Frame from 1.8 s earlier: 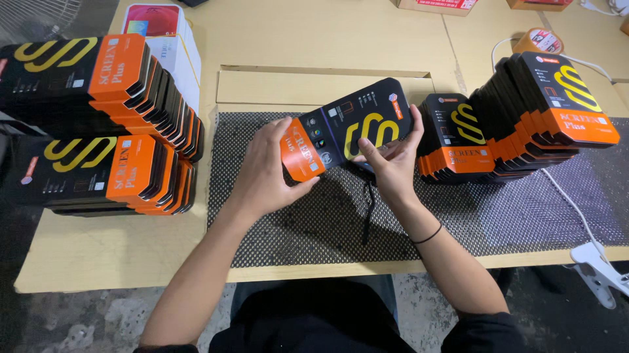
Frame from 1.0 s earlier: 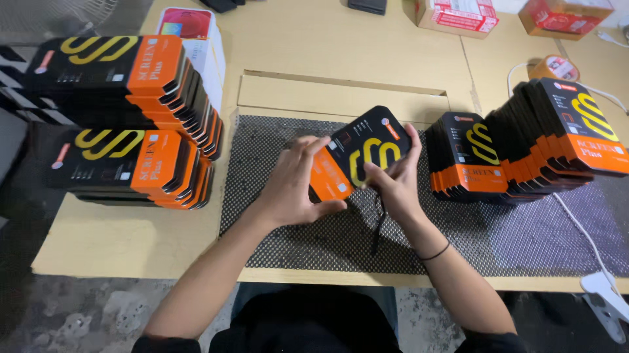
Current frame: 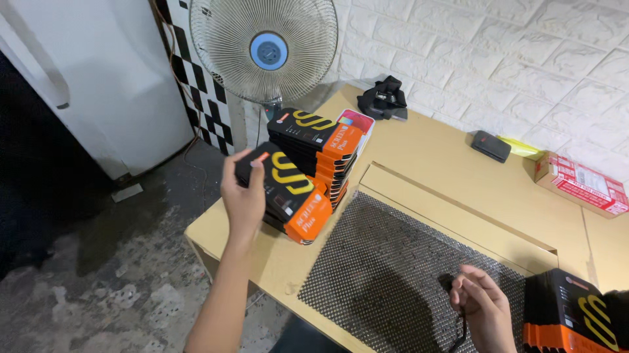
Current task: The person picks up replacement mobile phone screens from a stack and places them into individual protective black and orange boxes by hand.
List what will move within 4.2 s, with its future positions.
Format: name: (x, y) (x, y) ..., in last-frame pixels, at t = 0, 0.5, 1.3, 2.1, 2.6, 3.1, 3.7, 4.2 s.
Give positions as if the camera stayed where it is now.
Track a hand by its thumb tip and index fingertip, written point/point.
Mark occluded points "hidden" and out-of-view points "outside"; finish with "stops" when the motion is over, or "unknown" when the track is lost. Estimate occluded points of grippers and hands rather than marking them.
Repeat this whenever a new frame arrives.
orange box sleeve: (311, 216) (306, 195) stops
black screen box with yellow logo: (585, 314) (585, 314) (585, 314) (609, 321) (578, 287) (470, 252) (448, 278) (473, 263)
orange box sleeve: (593, 344) (593, 344) (593, 344) outside (620, 341) (509, 277) (437, 300) (459, 276)
left hand: (256, 161)/(253, 154) (250, 166)/(246, 161) (464, 285)/(464, 279) (445, 281)/(445, 270) (451, 273)/(451, 264) (445, 253)/(432, 231) (437, 241)/(446, 230) (456, 312)/(449, 232)
right hand: (466, 281)/(460, 270) (474, 283)/(469, 271) (455, 280)/(453, 274) (550, 304)/(595, 302) (545, 293)/(557, 276) (455, 276)/(462, 260) (453, 278)/(451, 270) (479, 273)/(483, 271)

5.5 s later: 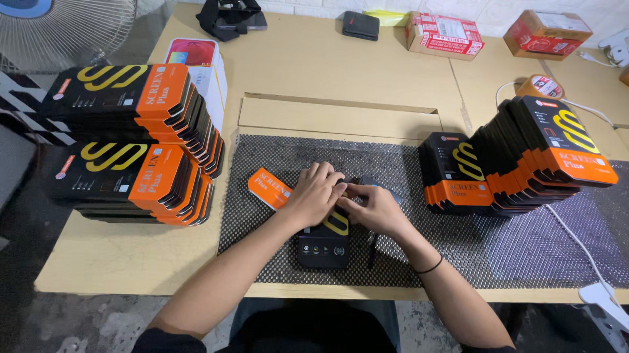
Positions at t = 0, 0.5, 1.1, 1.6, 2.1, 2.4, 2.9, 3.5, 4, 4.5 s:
replacement phone screen with orange back: hidden hidden (325, 223) (328, 223) (330, 210) (320, 180) (321, 185) (351, 155) (358, 146) (355, 149)
left hand: (345, 185)/(341, 179) (342, 182)/(337, 180) (282, 170)/(289, 162) (320, 212)/(309, 190) (328, 182)/(324, 169) (310, 154)/(306, 139) (314, 145)/(316, 143) (350, 200)/(356, 197) (315, 195)/(316, 193) (284, 181)/(281, 178)
right hand: (341, 201)/(348, 187) (335, 202)/(347, 172) (341, 206)/(341, 186) (339, 209)/(341, 187) (341, 208)/(343, 177) (327, 225)/(330, 228) (320, 228)/(322, 226) (335, 202)/(338, 192) (345, 187)/(352, 171) (339, 197)/(349, 174)

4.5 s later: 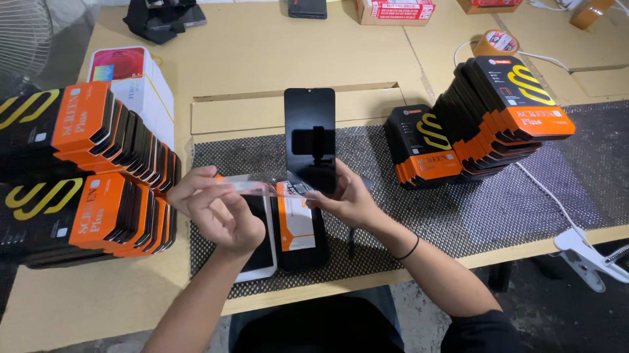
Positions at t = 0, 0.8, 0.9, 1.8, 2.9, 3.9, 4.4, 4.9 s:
replacement phone screen with orange back: (311, 142) (300, 155) (301, 154) (307, 141) (289, 165) (283, 161) (280, 163) (280, 146)
left hand: (231, 195)/(229, 191) (355, 274)/(362, 261) (354, 289)/(365, 269) (326, 220)/(310, 171) (291, 174)/(290, 174) (264, 158)/(251, 147) (279, 170)/(281, 148) (292, 177)/(279, 140)
right hand: (303, 195)/(309, 169) (315, 204)/(307, 167) (315, 198)/(311, 162) (326, 191)/(317, 171) (310, 212)/(296, 187) (314, 202)/(303, 173) (299, 214)/(296, 178) (307, 192)/(307, 173)

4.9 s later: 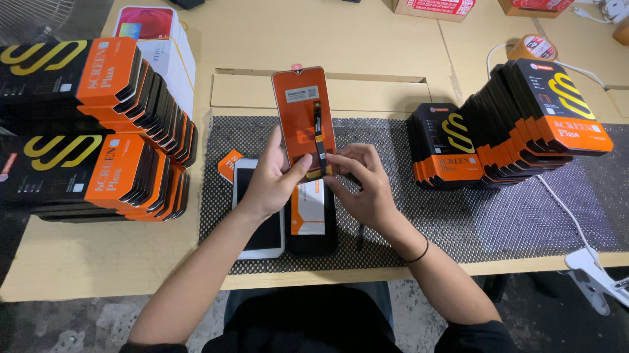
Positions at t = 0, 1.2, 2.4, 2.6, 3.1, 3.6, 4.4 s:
replacement phone screen with orange back: (305, 125) (317, 129) (314, 126) (307, 121) (249, 90) (277, 114) (272, 105)
left hand: (313, 158)/(304, 119) (319, 167)/(305, 112) (319, 167)/(298, 113) (309, 160)/(289, 104) (267, 125)/(228, 76) (284, 142)/(263, 96) (280, 139)/(259, 93)
right hand: (326, 176)/(329, 156) (316, 193)/(316, 202) (316, 184)/(310, 187) (316, 193)/(308, 194) (306, 222)/(306, 217) (313, 226)/(307, 217) (332, 222)/(318, 216)

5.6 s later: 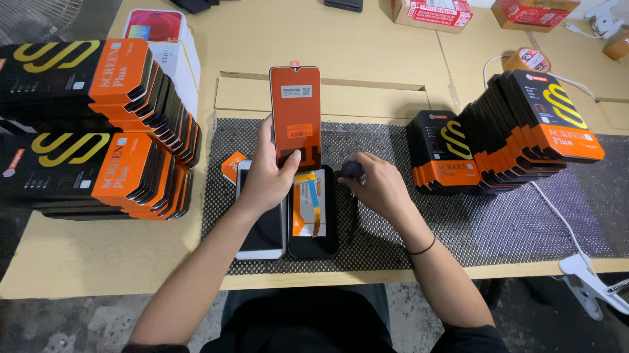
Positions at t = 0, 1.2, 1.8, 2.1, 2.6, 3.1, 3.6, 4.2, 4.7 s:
replacement phone screen with orange back: (296, 120) (309, 128) (309, 128) (308, 127) (298, 127) (299, 125) (334, 138) (355, 186) (357, 188)
small black barcode scanner with strap: (360, 173) (359, 186) (356, 188) (352, 186) (358, 171) (369, 180) stops
left hand: (298, 152)/(284, 109) (306, 158)/(303, 125) (304, 157)/(302, 126) (302, 157)/(301, 127) (302, 155)/(294, 123) (303, 154)/(290, 119) (339, 192)/(323, 134) (320, 214)/(336, 154) (332, 211)/(356, 173)
right hand: (345, 182)/(346, 164) (339, 190)/(350, 183) (339, 190)/(352, 182) (338, 184)/(347, 178) (358, 176)/(362, 168) (330, 199)/(335, 148) (334, 181)/(345, 177) (375, 188)/(377, 125) (366, 175)/(377, 162)

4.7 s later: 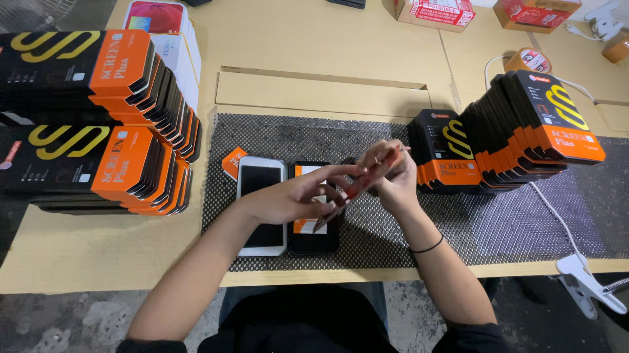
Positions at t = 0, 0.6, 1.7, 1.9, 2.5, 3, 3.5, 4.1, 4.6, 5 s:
black screen box with yellow logo: (314, 208) (314, 208) (314, 208) (315, 210) (314, 212) (313, 184) (350, 137) (359, 134) (355, 136) (362, 136)
orange box sleeve: (233, 162) (233, 162) (233, 162) (233, 162) (233, 162) (233, 162) (273, 176) (309, 166) (311, 171) (322, 171)
replacement phone screen with orange back: (359, 186) (321, 186) (315, 211) (315, 211) hidden hidden hidden hidden hidden hidden
left hand: (333, 208)/(358, 171) (325, 161)/(322, 168) (278, 140)/(252, 150) (282, 131)/(264, 143) (321, 193)/(312, 162) (316, 157)/(294, 136) (293, 192)/(261, 146) (325, 182)/(308, 119) (329, 185)/(318, 128) (340, 186)/(316, 126)
right hand: (367, 173)/(378, 160) (322, 174)/(331, 156) (329, 183)/(333, 161) (330, 182)/(330, 161) (328, 187)/(334, 154) (319, 186)/(312, 182) (360, 141)/(353, 143) (353, 151)/(368, 143) (350, 166)/(362, 155) (352, 162)/(366, 149)

